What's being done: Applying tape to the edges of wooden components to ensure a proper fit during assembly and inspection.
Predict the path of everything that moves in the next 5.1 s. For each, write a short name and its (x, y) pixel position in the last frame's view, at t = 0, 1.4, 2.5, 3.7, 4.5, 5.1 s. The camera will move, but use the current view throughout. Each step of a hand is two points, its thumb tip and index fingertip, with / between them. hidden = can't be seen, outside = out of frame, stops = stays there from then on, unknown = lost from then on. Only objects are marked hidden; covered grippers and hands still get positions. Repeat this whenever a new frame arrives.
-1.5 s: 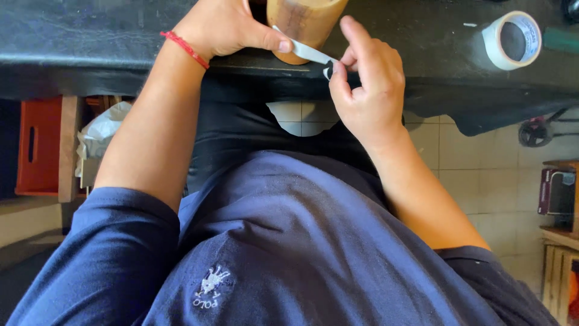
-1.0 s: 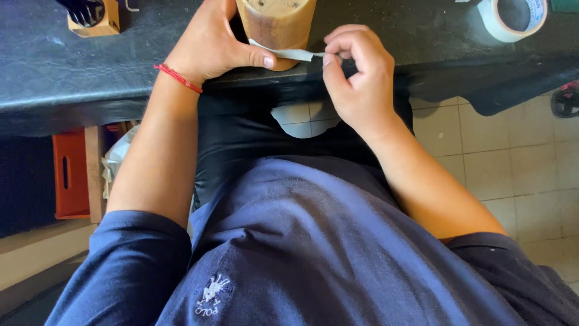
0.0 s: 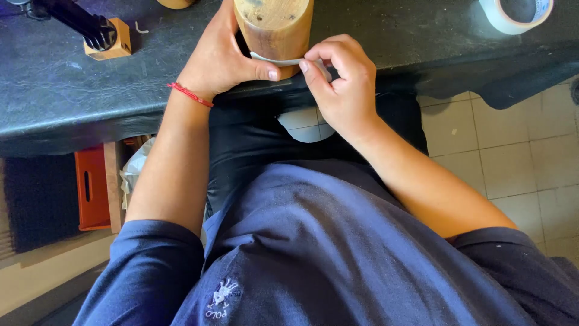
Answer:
wooden cylindrical container: (274, 32) (277, 36) (280, 36) (276, 27) (277, 24) (274, 18)
strip of white masking tape: (288, 62) (266, 81) (280, 65) (281, 61) (283, 63) (302, 52)
left hand: (282, 74)/outside (263, 77)/(266, 9) (268, 68)/(262, 10) (276, 79)/outside (252, 63)/(268, 6) (309, 66)/outside
right hand: (305, 58)/(310, 61) (280, 90)/(282, 101) (300, 70)/(301, 76) (299, 54)/(302, 59) (303, 55)/(308, 56) (313, 48)/(314, 47)

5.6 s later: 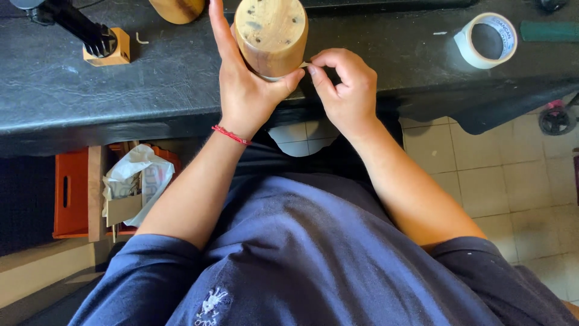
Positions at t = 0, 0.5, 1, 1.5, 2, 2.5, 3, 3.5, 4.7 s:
wooden cylindrical container: (271, 38) (271, 36) (274, 39) (269, 46) (267, 50) (274, 46) (276, 48) (274, 48) (275, 42)
strip of white masking tape: (299, 70) (334, 46) (319, 2) outside outside outside outside (312, 4) outside
left hand: (303, 69)/outside (304, 69)/outside (292, 89)/outside (273, 90)/(252, 6) (261, 94)/(250, 11) (265, 89)/(257, 23) (266, 88)/(259, 27) (266, 87)/(259, 24) (251, 78)/(266, 38)
right hand: (312, 63)/(313, 64) (348, 42)/(343, 47) (307, 72)/(338, 2) (292, 38)/outside (289, 43)/outside (300, 68)/outside (298, 69)/outside (285, 81)/(321, 1) (271, 84)/outside

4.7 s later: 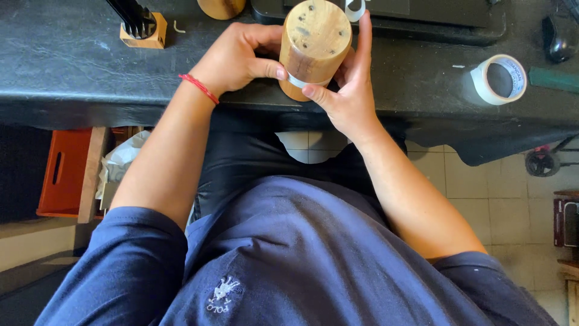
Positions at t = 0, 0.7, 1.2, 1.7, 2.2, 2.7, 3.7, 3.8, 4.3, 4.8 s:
strip of white masking tape: (355, 11) (355, 11) (349, 11) (346, 9) (346, 11) (347, 10) (347, 9) (346, 9) (348, 8) (395, 51)
left hand: (286, 77)/(304, 43) (312, 94)/(314, 30) (308, 91)/(311, 31) (299, 90)/(306, 37) (294, 83)/(313, 37) (291, 89)/(309, 40) (287, 81)/(307, 47) (286, 73)/(305, 42) (311, 93)/(299, 8) (307, 92)/outside
right hand: (304, 87)/(366, 14) (309, 87)/(367, 13) (328, 75)/(358, 10) (317, 84)/(358, 14) (321, 84)/(354, 14) (324, 83)/(356, 16) (327, 74)/(349, 11) (328, 73)/(350, 12) (323, 80)/(352, 12) (397, 50)/(407, 45)

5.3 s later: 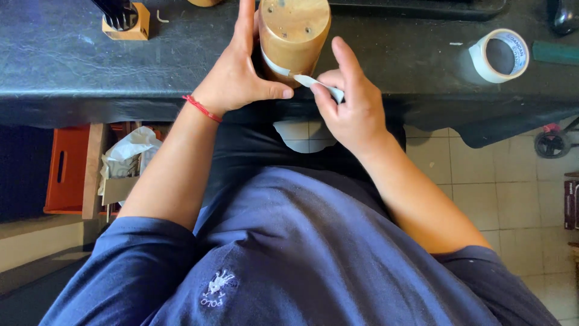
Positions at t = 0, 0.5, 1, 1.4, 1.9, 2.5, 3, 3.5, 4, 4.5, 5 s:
wooden cylindrical container: (292, 40) (293, 41) (291, 34) (291, 34) (291, 34) (291, 34) (291, 34) (292, 30) stops
strip of white masking tape: (317, 85) (307, 82) (313, 99) (319, 106) (321, 118) (317, 126) (316, 83) (313, 81) (315, 81) (319, 67) (314, 66)
left hand: (295, 93)/outside (297, 96)/outside (289, 111)/(276, 76) (301, 100)/(305, 101) (308, 114)/(313, 110) (305, 128)/(317, 100) (285, 89)/(234, 17) (303, 80)/outside (302, 80)/outside (308, 75)/outside (306, 73)/outside
right hand: (317, 83)/(340, 45) (305, 77)/(330, 44) (313, 94)/(312, 106) (318, 104)/(318, 115) (325, 114)/(320, 124) (322, 123)/(326, 128) (312, 81)/(316, 80) (304, 77)/(308, 76) (302, 78)/(306, 77) (329, 68)/(339, 63) (327, 57)/(331, 59)

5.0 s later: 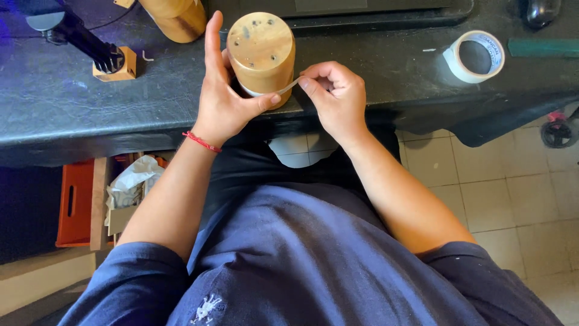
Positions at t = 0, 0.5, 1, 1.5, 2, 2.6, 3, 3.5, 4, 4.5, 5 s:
left hand: (280, 95)/(213, 16) (278, 97)/(224, 20) (279, 100)/(232, 18) (278, 98)/(241, 29) (277, 99)/(241, 30) (277, 100)/(245, 32) (277, 100)/(243, 32) (278, 100)/(245, 32) (278, 99)/(243, 32) (277, 100)/(248, 34) (278, 104)/(241, 30)
right hand: (300, 77)/(304, 79) (296, 73)/(301, 73) (296, 74)/(298, 71) (301, 81)/(311, 79) (296, 76)/(303, 75) (294, 75)/(303, 72) (293, 74)/(301, 70) (300, 79)/(308, 76) (290, 70)/(300, 67) (285, 64)/(292, 48) (280, 89)/(287, 56)

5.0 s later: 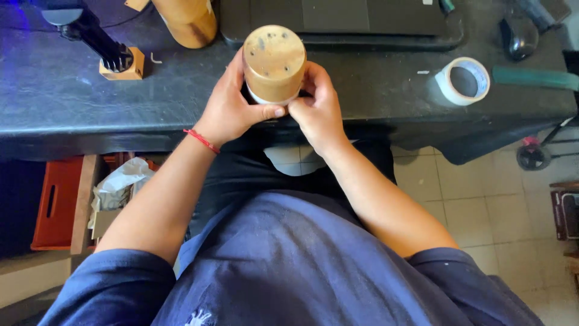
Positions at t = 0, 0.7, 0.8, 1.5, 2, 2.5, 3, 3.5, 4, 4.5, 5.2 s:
wooden cylindrical container: (274, 67) (274, 69) (275, 68) (275, 77) (274, 74) (274, 71) (275, 71) (275, 69) (273, 68) (273, 72) (263, 76)
strip of white masking tape: (284, 101) (272, 104) (271, 104) hidden hidden (277, 106) (277, 106) (272, 106) (271, 105) (270, 106) (263, 107)
left hand: (285, 112)/(255, 41) (284, 121)/(251, 38) (287, 122)/(254, 38) (286, 115)/(261, 44) (284, 114)/(263, 50) (284, 121)/(256, 44) (285, 120)/(257, 45) (286, 117)/(257, 44) (283, 120)/(253, 44) (281, 115)/(257, 45) (266, 111)/(256, 45)
right hand: (287, 98)/(295, 68) (272, 112)/(277, 59) (272, 111)/(277, 58) (292, 96)/(288, 79) (322, 77)/(319, 71) (305, 94)/(300, 84) (301, 95)/(295, 71) (270, 112)/(284, 64) (283, 100)/(282, 77) (298, 82)/(288, 71) (262, 73)/(252, 69)

